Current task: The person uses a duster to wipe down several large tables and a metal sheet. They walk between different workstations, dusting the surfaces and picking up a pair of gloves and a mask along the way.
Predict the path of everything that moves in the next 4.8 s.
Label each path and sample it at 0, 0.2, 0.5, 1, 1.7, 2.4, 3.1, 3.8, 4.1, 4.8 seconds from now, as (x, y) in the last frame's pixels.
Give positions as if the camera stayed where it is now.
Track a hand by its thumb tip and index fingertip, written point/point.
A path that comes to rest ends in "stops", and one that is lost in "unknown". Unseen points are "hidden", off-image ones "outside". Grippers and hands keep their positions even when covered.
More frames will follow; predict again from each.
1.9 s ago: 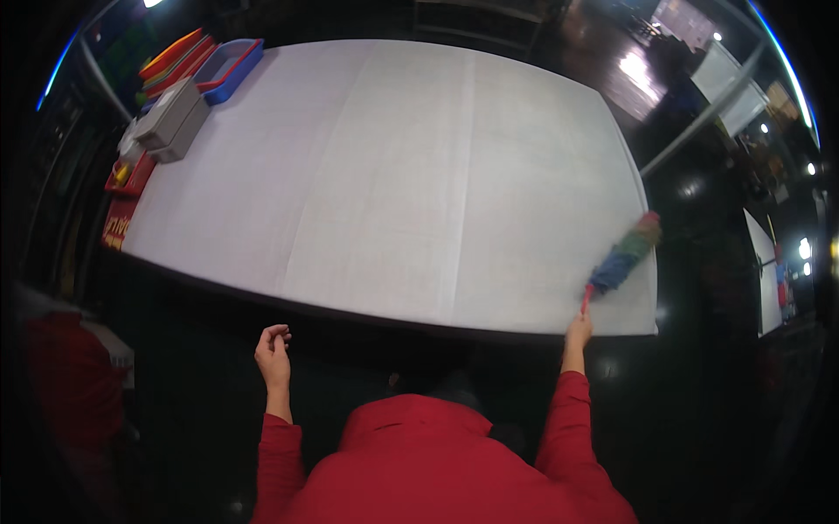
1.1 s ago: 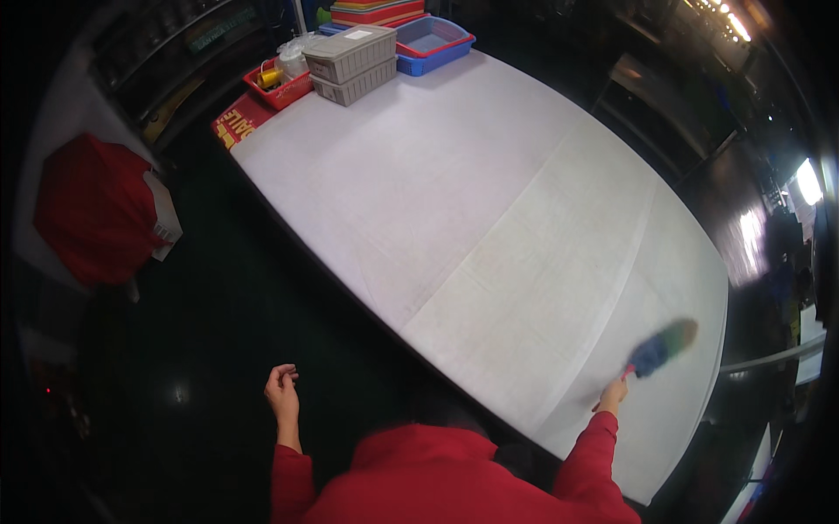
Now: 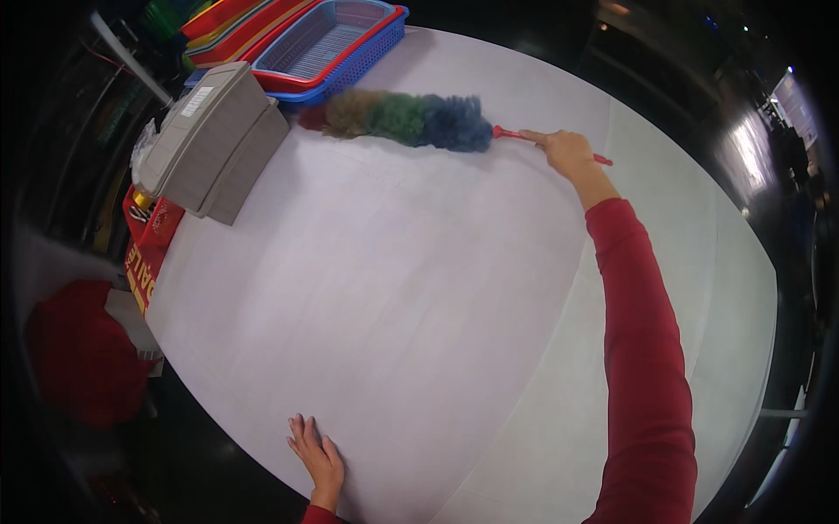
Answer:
multicolored feather duster with red handle: (426, 122) (478, 95) (634, 115) (729, 389) (390, 369) (226, 358) (174, 263) (149, 273) (147, 325) outside
left hand: (323, 441)/(308, 422) (322, 441)/(308, 422) (317, 439)/(303, 419) (326, 433)/(311, 414) (258, 455)/(247, 442) (190, 478)/(189, 472) (170, 441)/(170, 437) (134, 376)/(135, 371) (141, 390)/(142, 386) (176, 406)/(179, 410)
right hand: (541, 144)/(523, 133) (572, 134)/(560, 121) (650, 155)/(653, 156) (722, 378)/(732, 376) (529, 421)/(517, 407) (293, 441)/(287, 423) (209, 306)/(211, 292) (177, 334)/(175, 320) (179, 379)/(181, 368) outside

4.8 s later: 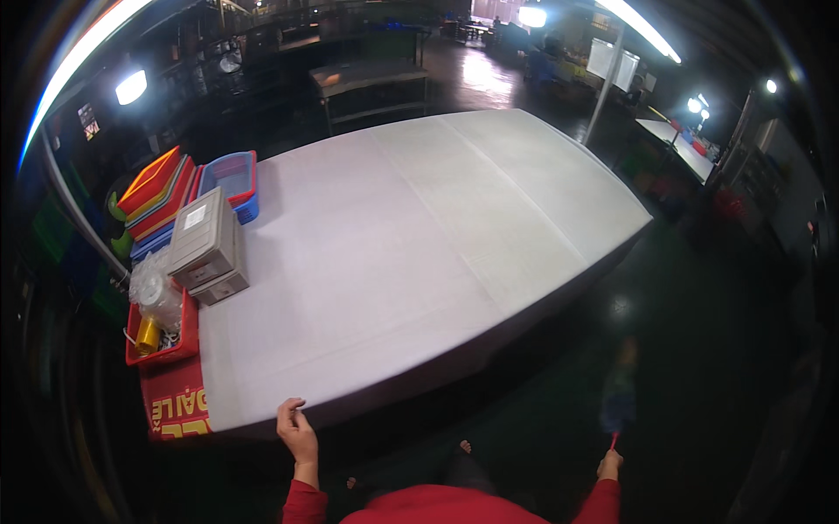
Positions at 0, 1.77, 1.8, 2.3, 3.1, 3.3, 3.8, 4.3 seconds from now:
multicolored feather duster with red handle: (619, 400) (675, 306) (677, 295) (676, 258) (590, 140) (574, 117) (511, 101) hidden
left hand: (301, 412)/(306, 403) (645, 224)/(648, 224) (648, 221)/(651, 220) (666, 186)/(667, 186) (584, 182)/(582, 186) (572, 135)/(570, 136) (528, 129)/(527, 129) (522, 53)/(530, 48)
right hand: (616, 443)/(611, 446) (684, 317)/(684, 322) (684, 310)/(684, 314) (687, 275)/(689, 276) (613, 147)/(613, 149) (601, 132)/(599, 135) (530, 106)/(529, 108) (519, 113)/(522, 118)

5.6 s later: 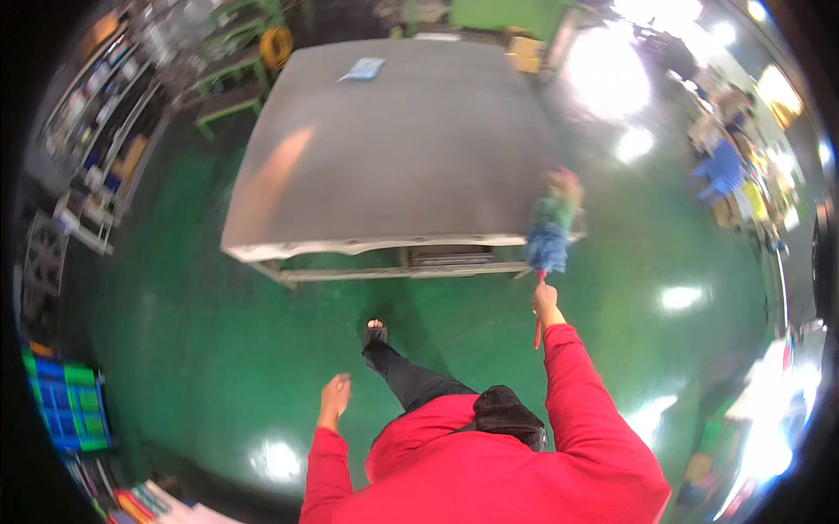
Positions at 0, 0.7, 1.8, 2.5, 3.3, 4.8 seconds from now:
multicolored feather duster with red handle: (551, 233) (247, 243) (231, 233) (261, 180) (375, 157) (388, 223)
light blue mask packet: (364, 68) (364, 68) (364, 68) (364, 68) (364, 68) (294, 18)
left hand: (345, 386)/(347, 381) (243, 352)/(248, 349) (226, 238)/(229, 229) (164, 296)/(167, 295) (250, 155)/(254, 159) (286, 18)/(286, 21)
right hand: (530, 285)/(528, 287) (309, 259)/(316, 258) (279, 227)/(286, 229) (255, 230)/(263, 234) (301, 200)/(303, 205) (368, 207)/(368, 215)

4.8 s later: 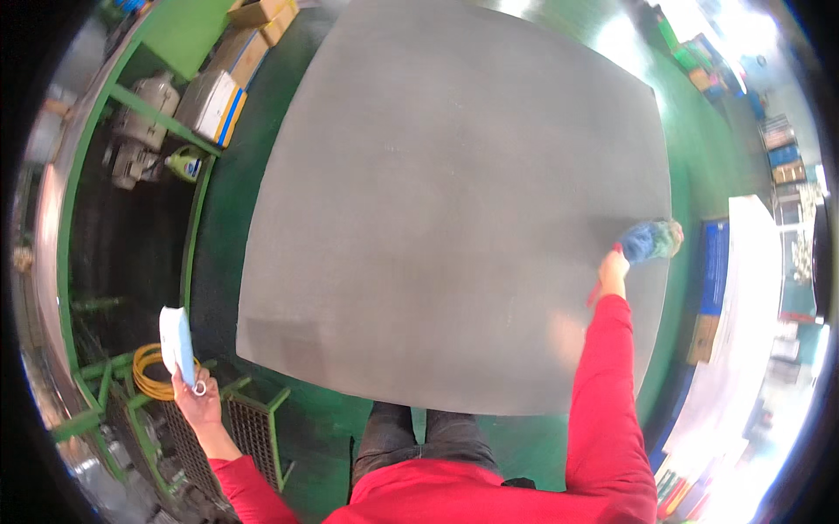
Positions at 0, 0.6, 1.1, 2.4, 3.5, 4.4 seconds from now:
multicolored feather duster with red handle: (645, 241) (304, 249) (640, 148) (628, 276) (614, 439) (525, 489)
light blue mask packet: (177, 343) (214, 277) (351, 245) (348, 237) (391, 135) (438, 44)
left hand: (175, 366)/(185, 365) (219, 313)/(229, 308) (357, 287)/(351, 283) (356, 277)/(354, 276) (391, 153)/(390, 153) (479, 395)/(475, 391)
right hand: (598, 255)/(599, 257) (376, 225)/(356, 223) (607, 147)/(610, 151) (595, 295)/(605, 295) (596, 453)/(597, 450) (505, 519)/(503, 517)

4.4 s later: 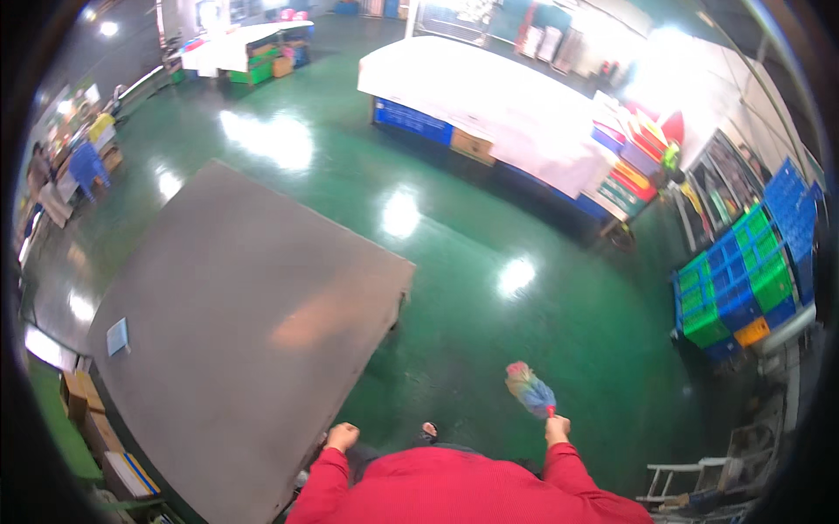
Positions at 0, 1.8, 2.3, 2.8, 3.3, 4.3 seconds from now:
multicolored feather duster with red handle: (534, 394) (394, 128) (374, 124) (305, 100) (286, 91) (238, 85)
left hand: (369, 428)/(369, 428) (358, 254)/(357, 263) (299, 107)/(299, 110) (285, 180)/(285, 184) (213, 96)/(215, 98) (183, 78)/(184, 79)
right hand: (564, 421)/(563, 422) (434, 125)/(438, 127) (383, 121)/(386, 123) (320, 86)/(322, 88) (299, 85)/(302, 86) (249, 78)/(251, 78)

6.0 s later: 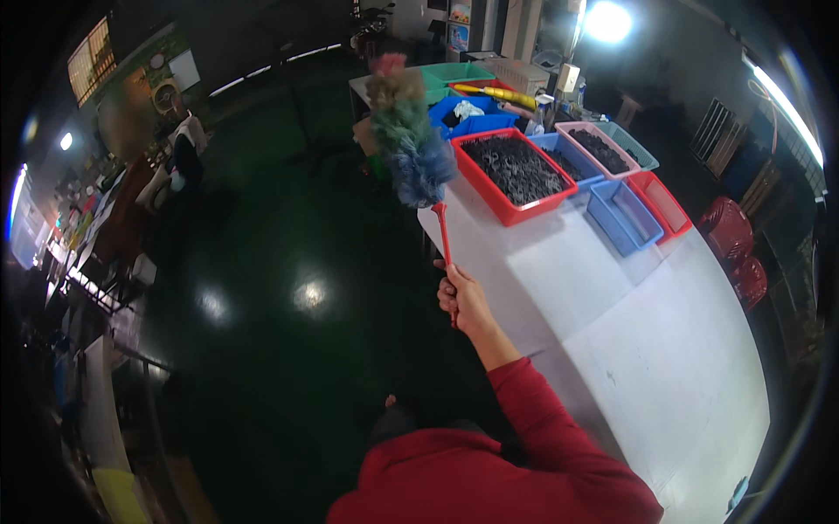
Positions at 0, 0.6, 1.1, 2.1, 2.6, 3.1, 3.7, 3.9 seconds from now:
multicolored feather duster with red handle: (416, 157) (475, 76) (526, 109) hidden hidden hidden hidden hidden
left hand: (351, 507)/(349, 509) (299, 225)/(301, 226) (312, 314)/(316, 319) (385, 501)/(381, 497) outside outside outside outside
right hand: (452, 265)/(439, 266) (451, 95)/(449, 97) (490, 108)/(487, 109) (317, 331)/(320, 327) (233, 506)/(232, 503) outside unknown

